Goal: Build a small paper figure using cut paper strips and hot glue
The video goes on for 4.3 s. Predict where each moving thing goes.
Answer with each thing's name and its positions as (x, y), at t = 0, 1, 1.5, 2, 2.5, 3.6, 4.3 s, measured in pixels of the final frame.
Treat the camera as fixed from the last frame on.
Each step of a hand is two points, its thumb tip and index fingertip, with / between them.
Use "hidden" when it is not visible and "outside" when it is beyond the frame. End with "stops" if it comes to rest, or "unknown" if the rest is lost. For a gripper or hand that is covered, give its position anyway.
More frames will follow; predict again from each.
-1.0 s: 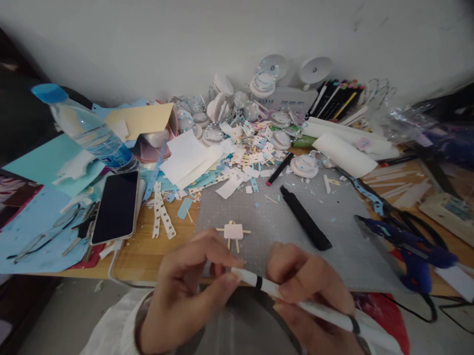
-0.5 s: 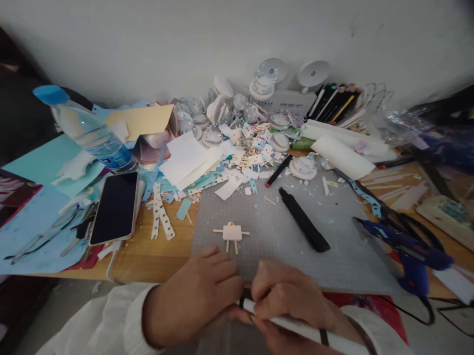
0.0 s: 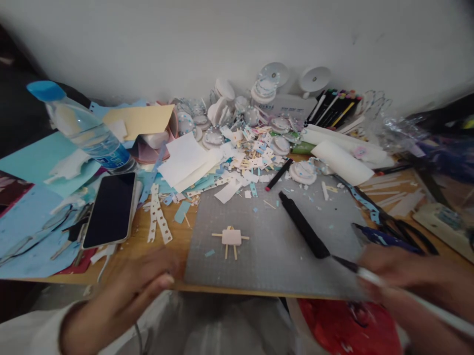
white pen with black bands: (411, 299) (264, 244) (265, 238) (266, 239) (260, 245) (334, 262) (313, 303)
white pen cap: hidden hidden hidden hidden hidden (213, 256) (227, 292)
left hand: (178, 278)/(177, 287) (246, 275)/(247, 267) (247, 274)/(249, 261) (243, 270)/(249, 260) (248, 278)/(253, 265) (225, 260)/(225, 259) (238, 316)/(240, 289)
right hand: (355, 276)/(347, 265) (237, 234)/(239, 235) (241, 232)/(244, 232) (242, 234)/(244, 234) (239, 236)/(242, 240) (305, 241)/(306, 250) (271, 300)/(285, 303)

